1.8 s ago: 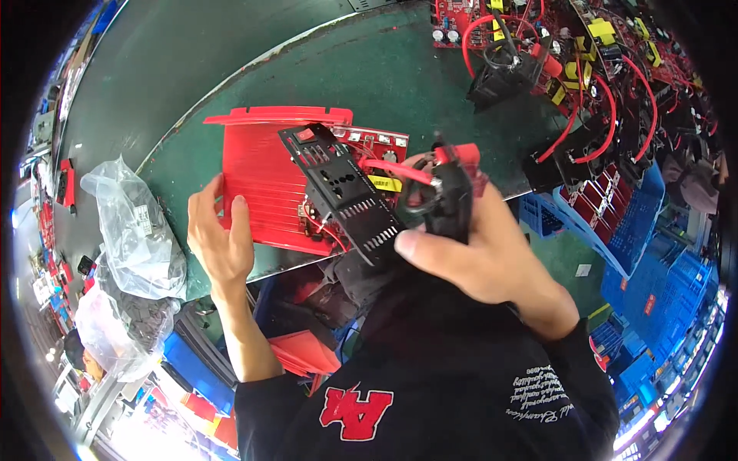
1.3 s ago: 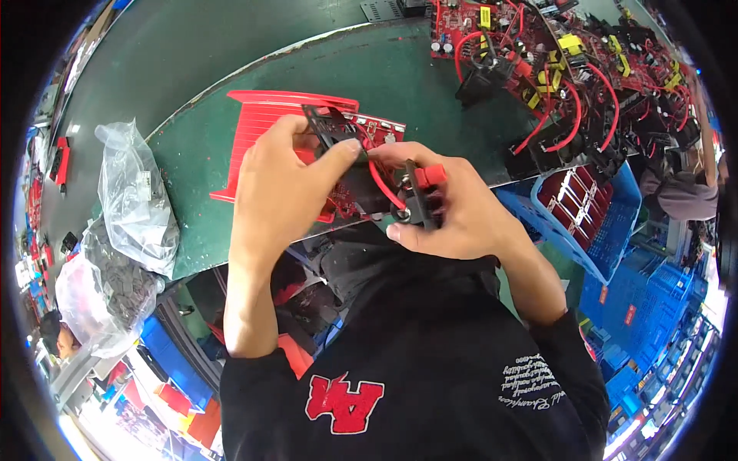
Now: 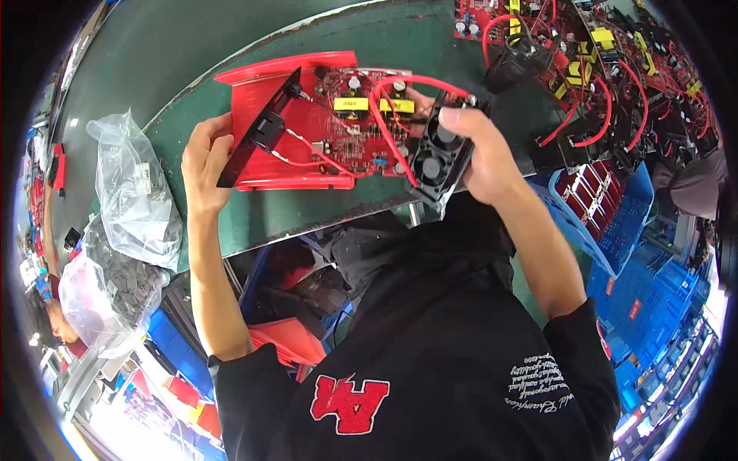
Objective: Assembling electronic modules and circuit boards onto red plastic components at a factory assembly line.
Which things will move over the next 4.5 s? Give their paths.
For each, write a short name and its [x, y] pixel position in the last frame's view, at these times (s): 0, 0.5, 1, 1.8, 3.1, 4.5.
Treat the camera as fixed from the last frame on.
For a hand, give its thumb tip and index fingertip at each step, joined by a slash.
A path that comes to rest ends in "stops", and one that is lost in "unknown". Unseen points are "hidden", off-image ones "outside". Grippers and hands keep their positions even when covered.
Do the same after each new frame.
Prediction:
red ribbed housing shell: [288, 124] [290, 128] [296, 145] [290, 153] [175, 252] [249, 107]
red circuit board with fan and socket panels: [367, 122] [371, 129] [382, 152] [368, 152] [311, 245] [306, 71]
left hand: [226, 136]/[234, 118] [234, 133]/[237, 118] [244, 145]/[241, 125] [245, 139]/[249, 147] [104, 237]/[135, 217] [225, 116]/[239, 106]
right hand: [448, 107]/[404, 98] [467, 125]/[416, 106] [459, 135]/[423, 122] [414, 157]/[388, 131] unknown

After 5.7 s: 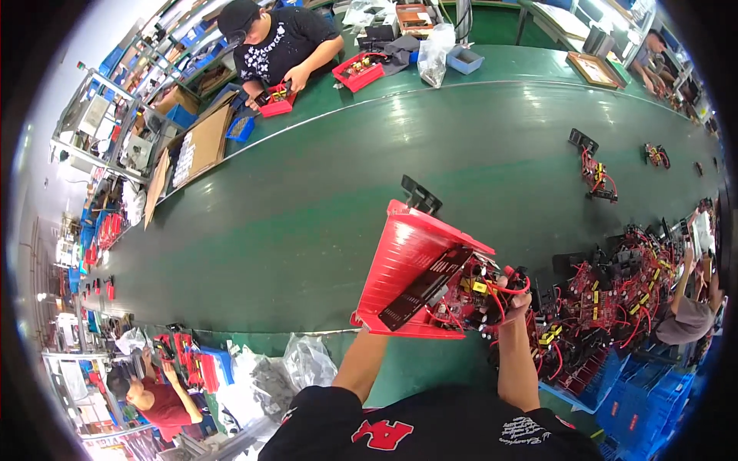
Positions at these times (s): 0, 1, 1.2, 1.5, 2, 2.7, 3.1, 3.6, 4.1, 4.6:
red ribbed housing shell: [417, 273] [365, 398] [363, 398] [406, 365] [411, 353] [394, 362] [405, 367] [407, 374] [399, 367] [399, 356]
red circuit board with fan and socket panels: [473, 294] [398, 381] [393, 381] [446, 359] [439, 358] [419, 384] [419, 384] [419, 384] [419, 384] [428, 375]
left hand: [385, 270]/[393, 259] [332, 401]/[334, 387] [329, 408]/[346, 400] [390, 370]/[384, 366] [412, 365]/[398, 368] [376, 367]/[364, 391] [389, 374]/[372, 397] [392, 380]/[372, 399] [376, 372]/[358, 394] [394, 372]/[404, 375]
right hand: [519, 302]/[507, 265] [437, 359]/[407, 352] [421, 367]/[400, 363] [471, 357]/[457, 352] [469, 355]/[487, 341] [392, 341]/[409, 328] [415, 349]/[428, 320] [419, 355]/[421, 334] [424, 351]/[431, 326] [452, 380]/[452, 369]

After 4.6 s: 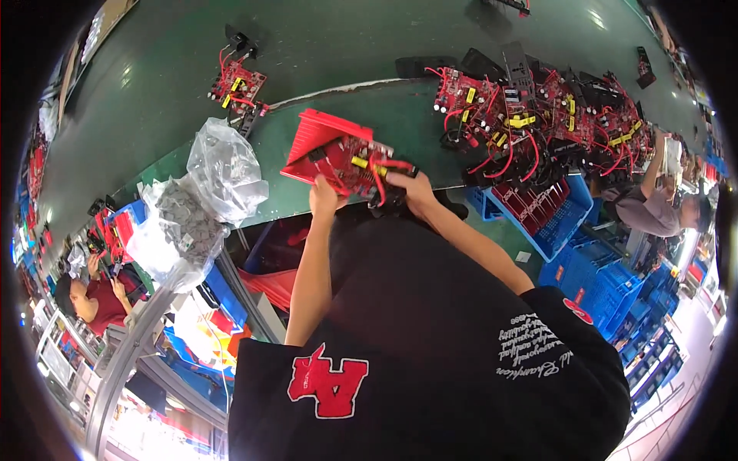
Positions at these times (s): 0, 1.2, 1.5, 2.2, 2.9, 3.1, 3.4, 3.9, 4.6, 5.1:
red ribbed housing shell: [326, 153] [326, 151] [333, 144] [328, 144] [336, 145] [333, 151] [347, 150] [288, 30] outside outside
red circuit board with fan and socket panels: [361, 167] [353, 147] [361, 147] [355, 147] [341, 148] [340, 153] [355, 150] [294, 28] outside outside
red circuit board with fan and socket panels: [236, 86] [236, 86] [236, 86] [236, 86] [236, 86] [236, 86] [236, 86] [154, 128] [156, 131] [106, 91]
red circuit board with fan and socket panels: [515, 5] [515, 5] [515, 5] [515, 5] [515, 5] [515, 5] [515, 5] [515, 5] [515, 5] outside
left hand: [320, 171]/[333, 179] [315, 169]/[302, 166] [319, 156]/[307, 150] [316, 160]/[290, 150] [318, 165]/[307, 152] [316, 162]/[302, 159] [206, 104]/[212, 108] [172, 139]/[185, 144] [163, 159]/[173, 160] [114, 126]/[125, 121]
right hand: [391, 174]/[391, 163] [384, 139]/[383, 135] [394, 133]/[392, 130] [387, 152]/[398, 138] [373, 143]/[385, 141] [389, 167]/[387, 169] [373, 170]/[365, 172] [329, 57]/[330, 59] outside outside

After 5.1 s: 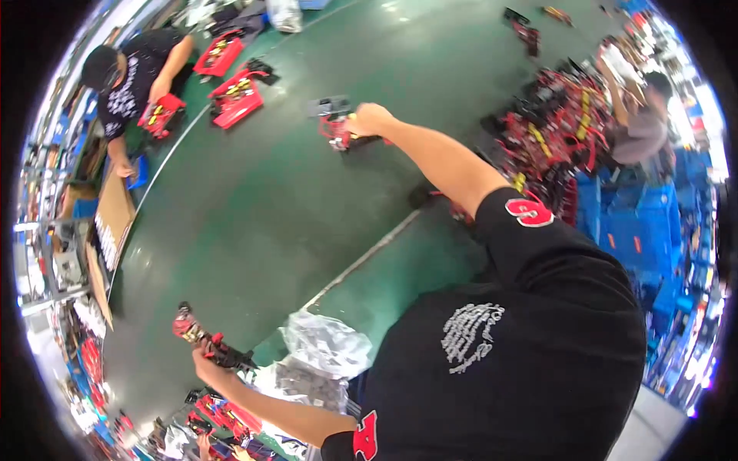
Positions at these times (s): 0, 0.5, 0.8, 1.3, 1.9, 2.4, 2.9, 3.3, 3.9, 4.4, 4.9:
red circuit board with fan and socket panels: [194, 332] [375, 288] [435, 258] [427, 248] [427, 255] [427, 255] [427, 255] [427, 255] [427, 255] [410, 239] [406, 241]
red circuit board with fan and socket panels: [344, 130] [494, 137] [496, 130] [528, 83] [528, 83] hidden hidden hidden hidden hidden hidden
red ribbed housing shell: hidden hidden hidden hidden [548, 217] [590, 257] [527, 289] [500, 299] [460, 315] [382, 315] [386, 314]
left hand: [199, 345]/[207, 339] [357, 305]/[367, 312] [418, 275]/[418, 276] [416, 245]/[400, 263] [434, 334]/[423, 338] [506, 296]/[504, 290] [509, 288]/[493, 282] [465, 313]/[450, 309] [474, 357]/[467, 344] [402, 318]/[394, 317] [371, 239]/[369, 208]
right hand: [348, 129]/[363, 124] [528, 147]/[527, 132] [534, 161]/[533, 145] [551, 216]/[550, 214] [538, 213]/[539, 210] [611, 247]/[609, 244] [559, 283]/[560, 276] [517, 264]/[514, 266] [472, 287]/[467, 289] [445, 260]/[450, 254] [455, 253]/[456, 246]

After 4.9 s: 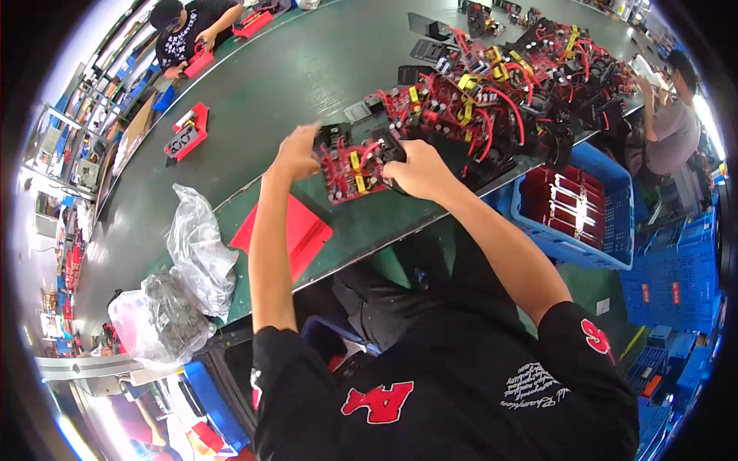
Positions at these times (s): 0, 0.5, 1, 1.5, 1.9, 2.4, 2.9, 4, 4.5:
red circuit board with fan and socket panels: [353, 172] [371, 189] [386, 190] [396, 199] [387, 229] [413, 231] [388, 245] [382, 258] [380, 255]
red ribbed housing shell: [283, 234] [283, 234] [283, 234] [283, 234] [283, 234] [281, 227] [310, 240] stops
left hand: [315, 160]/[318, 123] [308, 157]/[302, 147] [364, 177]/[360, 156] [406, 193]/[384, 194] [417, 228]/[368, 240] [324, 199]/[321, 227] [279, 223]/[269, 215] [278, 219]/[267, 222] [277, 221]/[265, 223]
right hand: [392, 168]/[400, 167] [411, 177]/[411, 177] [389, 204]/[394, 194] [404, 230]/[411, 213] [439, 269]/[427, 229] [463, 251]/[445, 220] [411, 271]/[410, 240] [407, 286]/[406, 256] [406, 285]/[406, 250]

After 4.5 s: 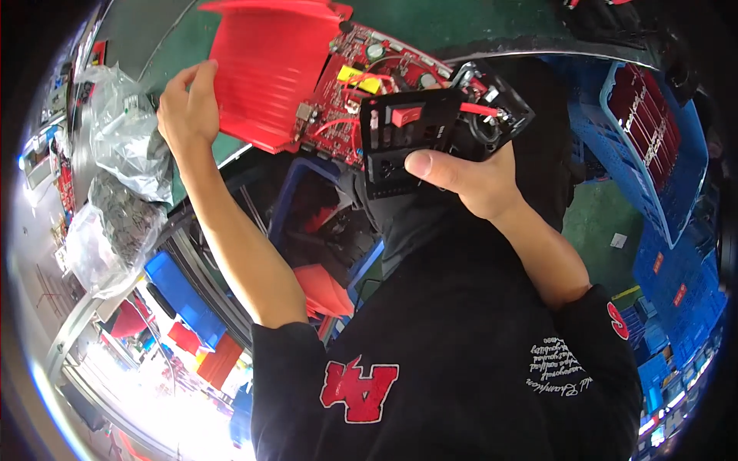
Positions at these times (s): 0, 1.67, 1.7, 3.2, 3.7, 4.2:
red circuit board with fan and socket panels: [367, 98] [375, 86] [373, 86] [356, 57] [339, 68] [323, 61]
red ribbed housing shell: [271, 75] [256, 76] [256, 75] [257, 64] [251, 63] [233, 72]
left hand: [210, 58]/[203, 63] [210, 64]/[201, 68] [210, 64]/[201, 69] [212, 54]/[200, 65] [203, 71]/[200, 57] [310, 92]/[266, 87]
right hand: [410, 164]/[420, 95] [415, 177]/[413, 92] [414, 181]/[410, 90] [386, 106]/[381, 49] [387, 93]/[399, 59] [355, 46]/[356, 15]

